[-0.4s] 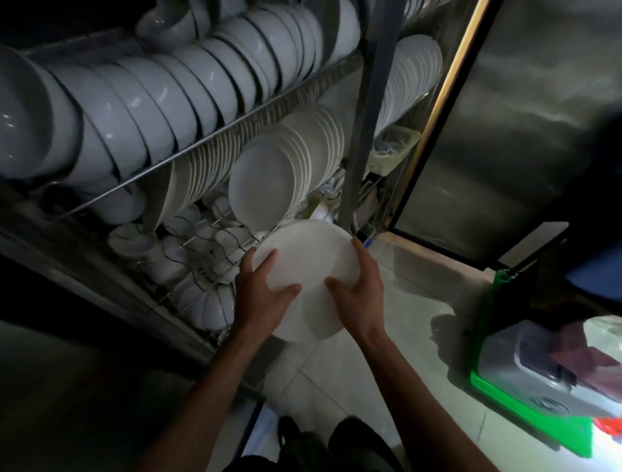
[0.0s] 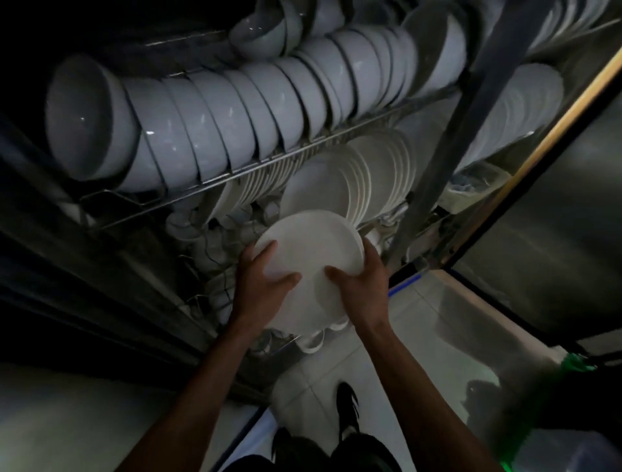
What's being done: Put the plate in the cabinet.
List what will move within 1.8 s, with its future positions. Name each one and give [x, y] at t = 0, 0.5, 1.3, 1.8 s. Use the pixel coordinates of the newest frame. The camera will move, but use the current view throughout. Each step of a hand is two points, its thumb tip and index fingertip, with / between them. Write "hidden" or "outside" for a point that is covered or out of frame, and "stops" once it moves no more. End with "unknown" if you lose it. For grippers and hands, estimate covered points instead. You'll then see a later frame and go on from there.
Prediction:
small stack of white plates: [307, 271] [297, 241] [303, 210] [302, 209]
left hand: [296, 275]/[274, 242] [288, 249]/[259, 231] [310, 233]/[296, 215] [310, 237]/[294, 216]
right hand: [326, 266]/[356, 235] [315, 224]/[327, 186] [322, 199]/[320, 158] [318, 199]/[314, 161]

